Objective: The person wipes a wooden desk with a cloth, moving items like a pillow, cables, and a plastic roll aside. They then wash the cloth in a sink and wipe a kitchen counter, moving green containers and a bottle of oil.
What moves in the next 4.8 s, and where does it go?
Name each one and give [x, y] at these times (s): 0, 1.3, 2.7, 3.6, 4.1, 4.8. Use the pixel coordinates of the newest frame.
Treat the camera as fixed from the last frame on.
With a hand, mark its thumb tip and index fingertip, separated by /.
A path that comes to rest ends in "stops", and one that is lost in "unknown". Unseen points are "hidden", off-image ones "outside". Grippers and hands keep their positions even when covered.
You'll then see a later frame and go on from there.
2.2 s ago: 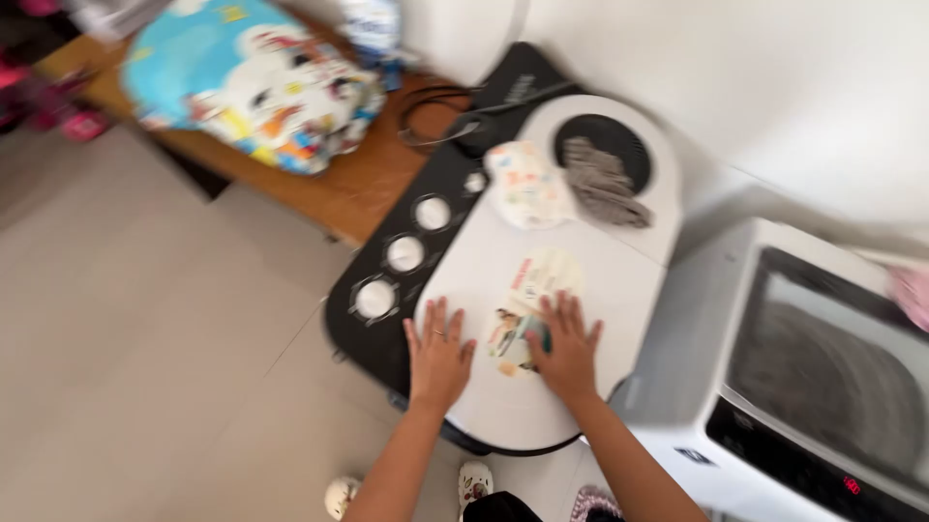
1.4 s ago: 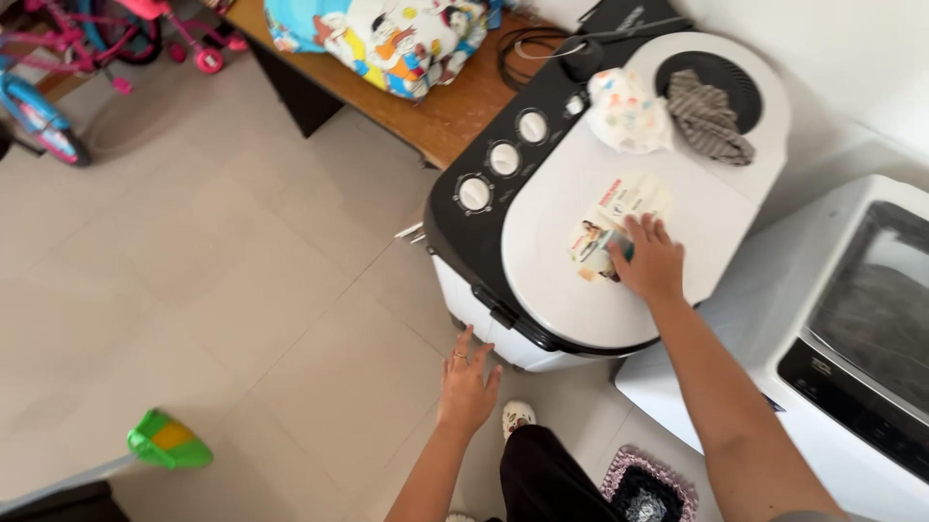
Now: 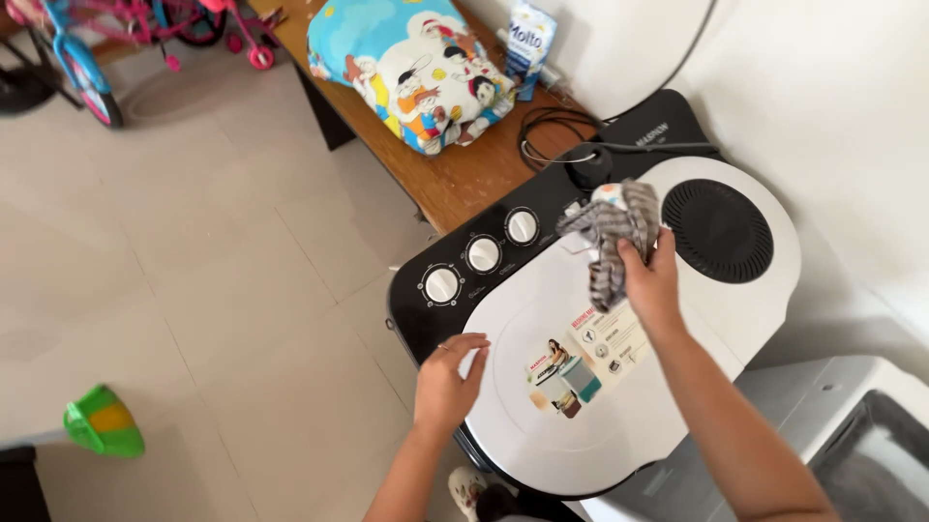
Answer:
grey striped cloth: [615, 239] [434, 186] [425, 138] stops
blue cartoon pillow: [409, 70] [409, 70] [388, 76] [492, 122] [487, 190] [553, 252]
left hand: [485, 352]/[490, 347] [307, 170]/[312, 166] [334, 47]/[352, 75] [400, 103]/[407, 122] [443, 95]/[445, 114] [552, 93]/[546, 121]
right hand: [619, 242]/[637, 226] [452, 151]/[488, 143] [404, 44]/[415, 53] [428, 156]/[448, 160] [488, 270]/[522, 269] [646, 314]/[623, 311]

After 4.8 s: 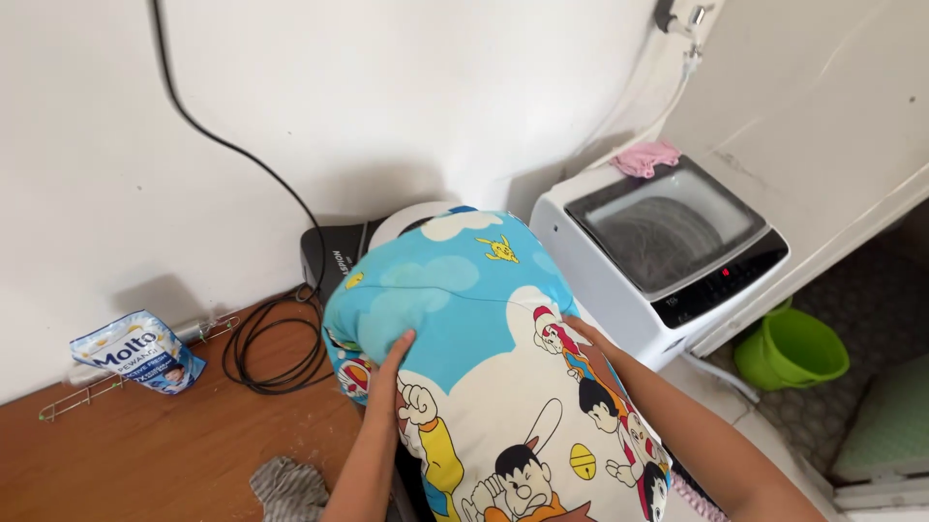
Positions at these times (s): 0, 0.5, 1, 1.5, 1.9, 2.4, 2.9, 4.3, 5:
grey striped cloth: [289, 489] [289, 489] [289, 489] [289, 489] [289, 489] [283, 497] [277, 506] [298, 435] [302, 458]
blue cartoon pillow: [493, 377] [476, 373] [477, 369] [481, 361] [469, 362] [475, 362] [505, 322] stops
coiled black cable: [279, 345] [279, 345] [279, 345] [279, 345] [279, 345] [279, 345] [279, 345] [279, 345] [263, 332]
left hand: [410, 334]/[385, 345] [387, 327]/[390, 324] [444, 360]/[376, 319] [468, 322]/[388, 297] [460, 287]/[422, 244] [396, 298]/[396, 278] outside [213, 475]/[223, 467] [270, 370]/[261, 363]
right hand: [561, 316]/[542, 332] [531, 315]/[527, 317] [536, 301]/[533, 325] [532, 275]/[556, 249] [462, 377]/[479, 302] [459, 377]/[476, 304] [262, 514]/[275, 485] [267, 455]/[261, 432] [279, 463]/[274, 441]

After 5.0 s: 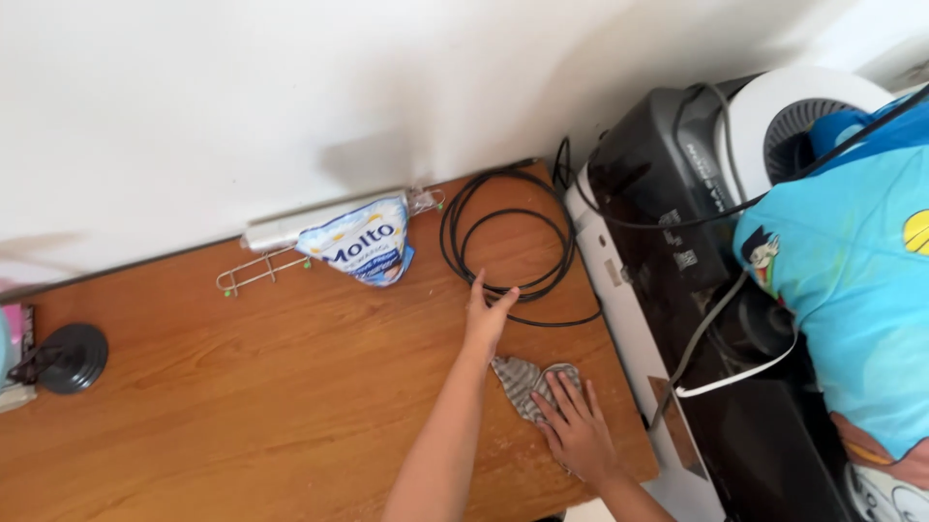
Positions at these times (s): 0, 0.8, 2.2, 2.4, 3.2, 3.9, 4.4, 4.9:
grey striped cloth: [534, 394] [506, 330] [528, 289] [510, 248] [548, 373] outside [480, 464] [483, 462]
coiled black cable: [508, 236] [516, 203] [526, 192] [525, 195] [499, 252] stops
left hand: [514, 291]/[484, 268] [522, 235]/[528, 231] [512, 188]/[515, 185] [524, 214]/[509, 198] [479, 323]/[479, 307] [243, 497]/[231, 465] outside/[245, 493] [285, 308]/[285, 279]
right hand: [539, 418]/[530, 390] [530, 372]/[487, 351] [495, 317]/[504, 283] [471, 244]/[480, 221] [536, 410]/[516, 394] outside [475, 452]/[477, 416] [466, 455]/[481, 417]

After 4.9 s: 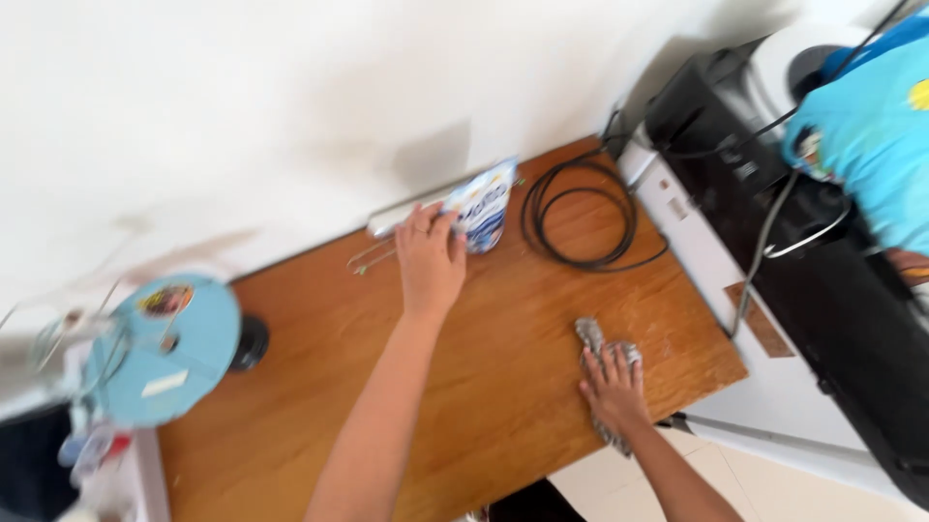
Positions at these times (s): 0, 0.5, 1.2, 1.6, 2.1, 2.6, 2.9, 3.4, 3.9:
grey striped cloth: [607, 370] [561, 314] [503, 237] [459, 275] [466, 267] [480, 263] [450, 315] stops
Molto softener pouch: [480, 207] [475, 224] [352, 316] [337, 313] [340, 341] [339, 325] [348, 329] [347, 347] [343, 353]
shiny plastic roll: [406, 215] [406, 215] [406, 215] [406, 215] [406, 215] [406, 215] [406, 215] [453, 232] [461, 248]
left hand: [459, 237]/[456, 216] [450, 205]/[452, 213] [304, 300]/[312, 307] [290, 308]/[293, 315] [282, 335]/[289, 337] [288, 324]/[291, 329] [296, 326]/[298, 330] [294, 349]/[298, 352] [289, 359]/[297, 360]
right hand: [581, 382]/[587, 347] [538, 334]/[541, 297] [487, 237]/[493, 211] [448, 291]/[446, 262] [459, 276]/[454, 251] [464, 267]/[472, 242] [437, 300]/[438, 294] [445, 249]/[439, 222] [454, 260]/[446, 248]

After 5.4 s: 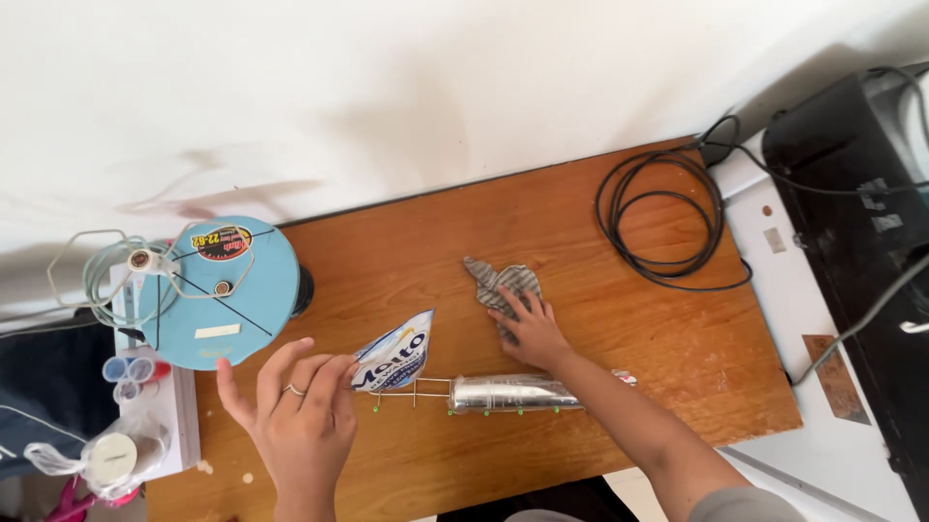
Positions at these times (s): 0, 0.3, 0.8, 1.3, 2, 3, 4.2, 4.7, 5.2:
grey striped cloth: [507, 294] [570, 201] [459, 205] [431, 268] [596, 261] [596, 268] [639, 297] stops
Molto softener pouch: [393, 354] [394, 343] [378, 336] [391, 319] [527, 199] [531, 178] stops
shiny plastic roll: [534, 391] [534, 391] [534, 391] [534, 391] [534, 391] [534, 391] [515, 403] [527, 382] [518, 374]
left hand: [337, 356]/[346, 363] [344, 344]/[349, 353] [333, 336]/[335, 340] [341, 302]/[351, 310] [513, 155]/[508, 164] [540, 353]/[532, 309] [472, 436]/[479, 379] [491, 425]/[493, 368] [475, 404]/[481, 358]
right hand: [503, 342]/[488, 311] [563, 223]/[565, 189] [451, 222]/[455, 196] [457, 303]/[429, 296] [601, 308]/[592, 281] [599, 307]/[588, 281] [646, 339]/[636, 312] stops

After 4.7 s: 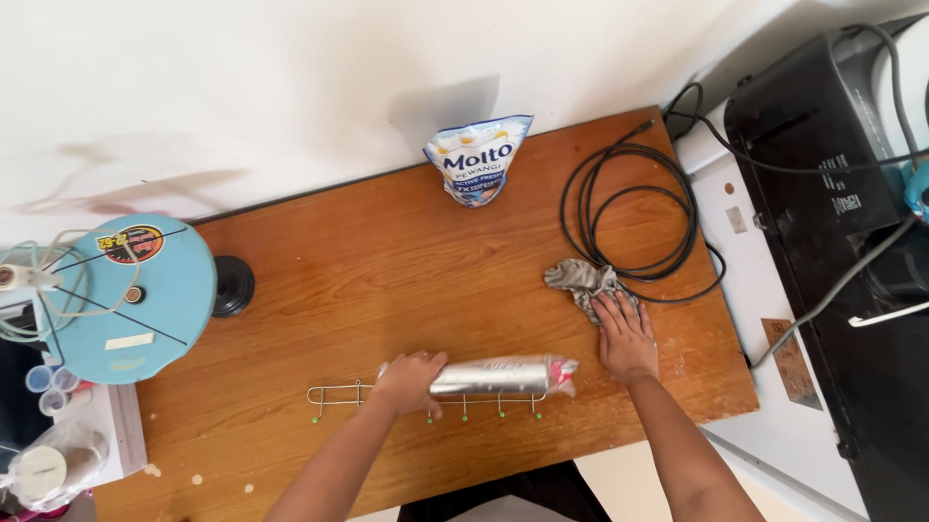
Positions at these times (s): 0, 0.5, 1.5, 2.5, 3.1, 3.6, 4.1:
grey striped cloth: [592, 290] [590, 288] [594, 287] [301, 411] [590, 369] [306, 435] outside
shiny plastic roll: [476, 377] [470, 367] [512, 213] [519, 190] stops
wire hook rack: [428, 397] [422, 378] [460, 231] [473, 206] stops
left hand: [436, 424]/[440, 363] [425, 400]/[431, 352] [464, 247]/[472, 206] [292, 509]/[282, 498] outside outside outside
right hand: [602, 328]/[592, 300] [601, 328]/[592, 300] [601, 326]/[590, 297] [301, 463]/[297, 421] [563, 389]/[583, 366] [319, 478]/[301, 449] outside

